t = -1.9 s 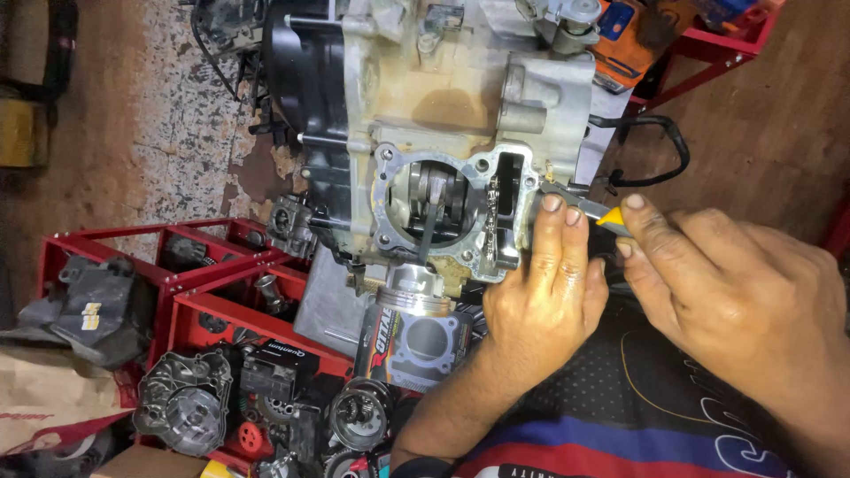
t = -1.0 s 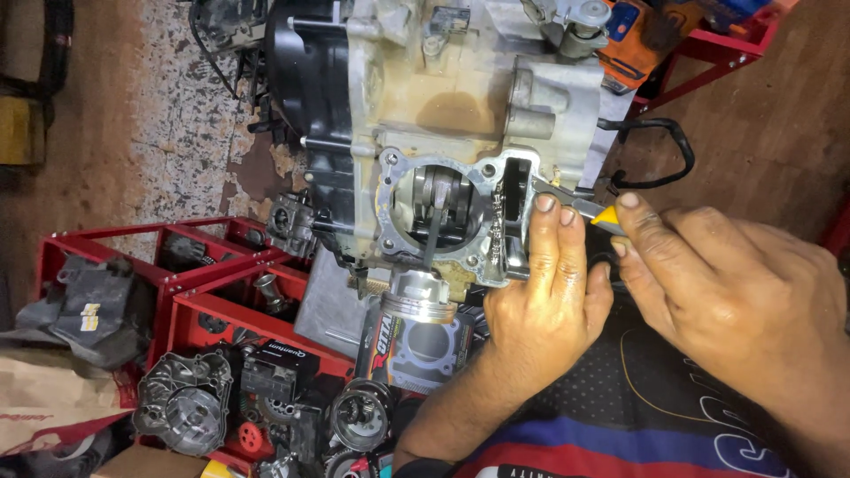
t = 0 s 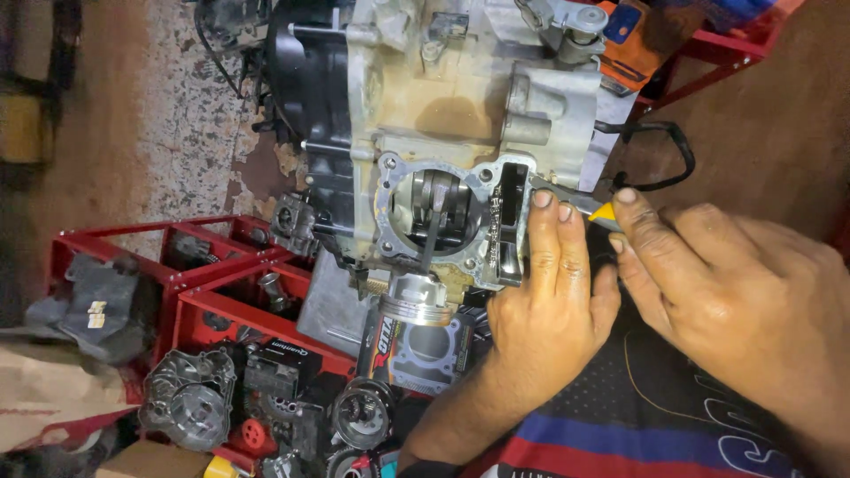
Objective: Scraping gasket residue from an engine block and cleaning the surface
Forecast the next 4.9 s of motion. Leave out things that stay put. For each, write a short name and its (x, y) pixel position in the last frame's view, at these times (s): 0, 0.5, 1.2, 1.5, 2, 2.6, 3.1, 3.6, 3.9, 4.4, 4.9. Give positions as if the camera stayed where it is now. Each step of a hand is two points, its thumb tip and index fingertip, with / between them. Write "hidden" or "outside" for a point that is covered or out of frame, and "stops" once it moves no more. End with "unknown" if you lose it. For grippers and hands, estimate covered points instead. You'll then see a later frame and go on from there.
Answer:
yellow and black utility knife: (606, 214) (606, 208) (607, 209) (607, 206) (610, 206) (604, 284) (592, 301) stops
left hand: (611, 266)/(566, 209) (614, 265)/(567, 203) (613, 268)/(568, 206) (610, 264)/(568, 202) (613, 268)/(572, 203) (590, 322)/(570, 286) (575, 330)/(559, 298) (572, 330)/(558, 297) stops
right hand: (626, 230)/(625, 192) (629, 226)/(624, 187) (630, 226)/(624, 189) (631, 222)/(632, 186) (634, 227)/(635, 189) (626, 309)/(616, 273) (609, 324)/(600, 290) stops

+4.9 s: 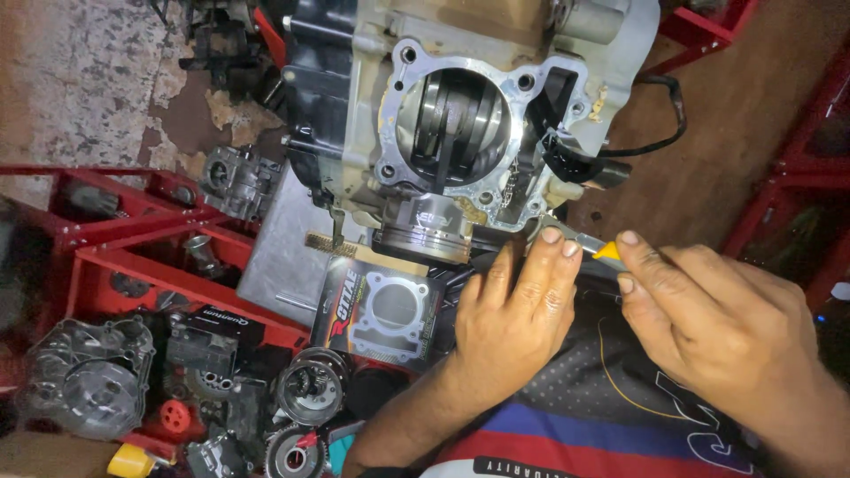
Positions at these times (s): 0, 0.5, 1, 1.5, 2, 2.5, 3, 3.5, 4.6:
yellow and black utility knife: (608, 252) (609, 253) (606, 255) (606, 253) (597, 246) (607, 229) (616, 227) (615, 226) (635, 220)
left hand: (574, 285)/(575, 246) (575, 288)/(577, 248) (572, 288)/(573, 249) (573, 286)/(572, 247) (567, 280)/(563, 241) (573, 267)/(572, 219) (582, 265)/(583, 219) (582, 267)/(582, 220) (589, 267)/(591, 225)
right hand: (630, 276)/(627, 239) (632, 276)/(625, 240) (627, 278)/(622, 243) (629, 276)/(623, 240) (620, 268)/(613, 235) (632, 247)/(626, 214) (640, 250)/(635, 212) (640, 249)/(636, 210) (652, 238)/(656, 207)

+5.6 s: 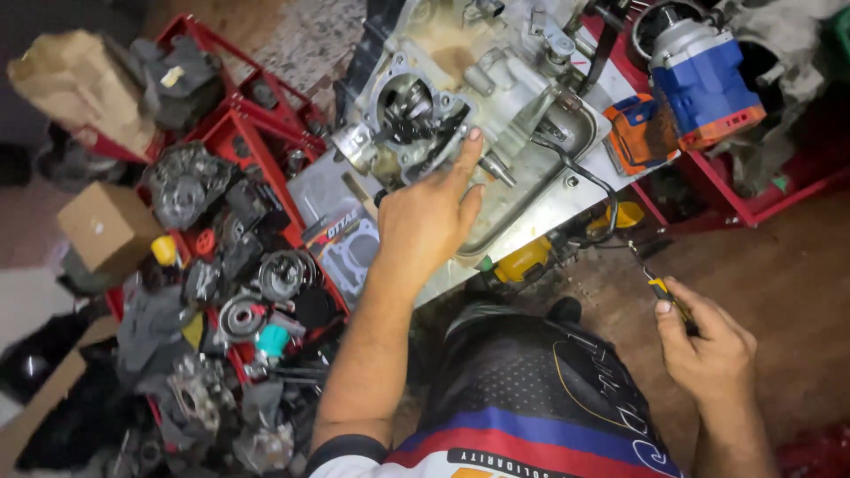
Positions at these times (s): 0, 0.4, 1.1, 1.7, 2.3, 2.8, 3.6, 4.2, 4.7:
yellow and black utility knife: (659, 288) (747, 309) (605, 323) (487, 304) (480, 267) (493, 265) (514, 274) (531, 292) (584, 301)
silver piston on connecting rod: (353, 143) (353, 143) (353, 143) (353, 143) (353, 143) (353, 143) (353, 143) (383, 90) (406, 43)
left hand: (481, 193)/(477, 135) (589, 299)/(598, 270) (575, 311)/(571, 312) (442, 266)/(443, 269) (402, 227)/(406, 219) (364, 201)/(359, 183) (371, 188)/(343, 139) (407, 133)/(360, 56) (423, 68)/(391, 8)
right hand: (668, 304)/(672, 282) (758, 323)/(764, 302) (609, 337)/(611, 313) (494, 312)/(492, 295) (478, 278)/(490, 260) (491, 281)/(502, 259) (512, 291)/(525, 269) (530, 309)/(539, 287) (588, 320)/(593, 294)

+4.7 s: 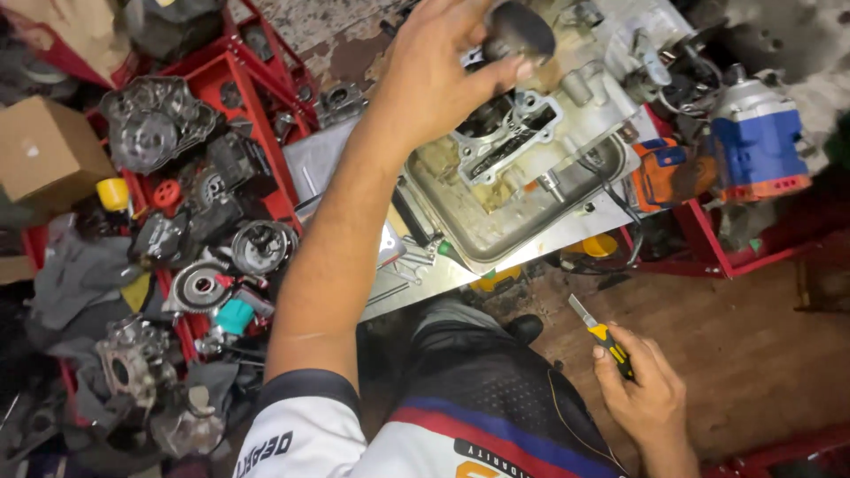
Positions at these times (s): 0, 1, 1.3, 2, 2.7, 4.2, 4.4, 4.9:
yellow and black utility knife: (600, 333) (464, 131) (460, 120) (464, 118) (462, 122) (472, 115) (474, 108) (476, 109)
left hand: (522, 71)/outside (439, 113)/(439, 54) (444, 101)/(433, 61) (446, 87)/(438, 64) (446, 96)/(438, 66) (455, 93)/(443, 68) (456, 81)/(440, 65) (459, 82)/(442, 64)
right hand: (602, 352)/(611, 328) (466, 161)/(477, 123) (470, 157)/(476, 118) (471, 165)/(485, 124) (454, 167)/(481, 163) (486, 149)/(494, 112) (486, 145)/(496, 110) (493, 143)/(497, 110)

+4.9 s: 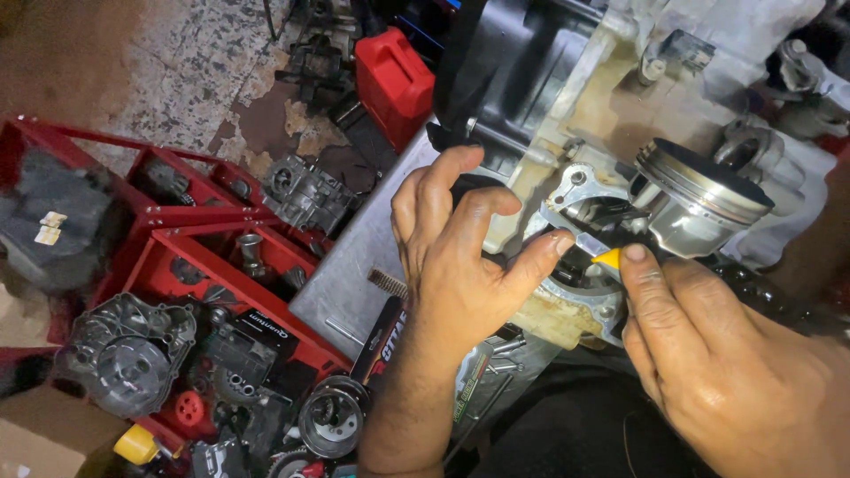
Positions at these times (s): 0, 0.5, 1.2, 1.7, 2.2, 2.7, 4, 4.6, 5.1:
yellow and black utility knife: (608, 259) (608, 248) (618, 258) (618, 253) (614, 251) (618, 251) (620, 241) (615, 239) (603, 314)
left hand: (567, 237)/(515, 214) (555, 240)/(516, 205) (476, 177)/(477, 152) (554, 225)/(500, 146) (555, 226)/(499, 153) (559, 225)/(497, 149) (573, 200)/(500, 143) (574, 197)/(496, 145) (509, 281)/(474, 228)
right hand: (650, 286)/(633, 241) (635, 281)/(626, 237) (646, 306)/(643, 250) (658, 290)/(642, 241) (657, 275)/(639, 244) (668, 276)/(641, 246) (638, 286)/(647, 238) (619, 286)/(639, 237) (616, 351)/(629, 310)

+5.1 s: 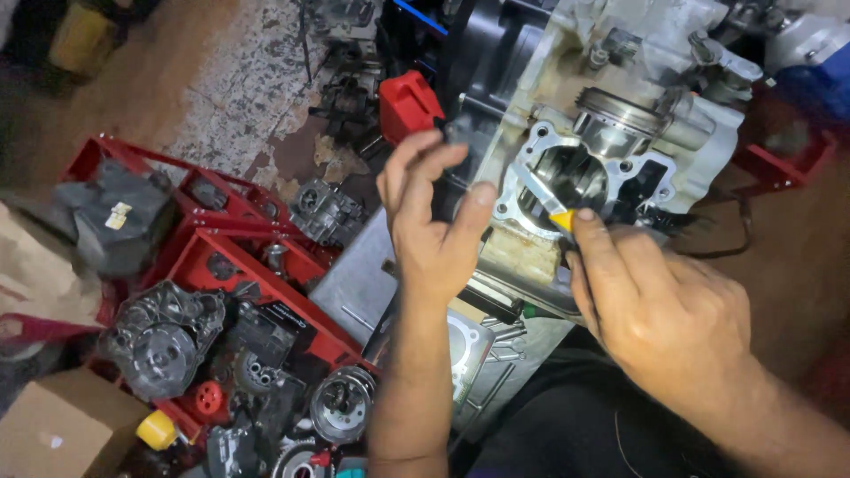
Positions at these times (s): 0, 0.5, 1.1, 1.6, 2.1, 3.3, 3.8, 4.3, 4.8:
yellow and black utility knife: (563, 220) (581, 324) (728, 289) (704, 310) (575, 224) (538, 190) stops
left hand: (488, 190)/(462, 154) (528, 297)/(525, 299) (342, 366)/(279, 372) (363, 350)/(329, 333) (517, 239)/(435, 180) (499, 176)/(454, 136) (499, 169)/(455, 135) stops
right hand: (576, 252)/(582, 214) (612, 338)/(594, 321) (746, 303)/(739, 283) (731, 323)/(716, 301) (603, 243)/(589, 217) (573, 215)/(562, 190) (570, 209)/(563, 184) (571, 209)/(567, 185) (576, 212)/(566, 186)

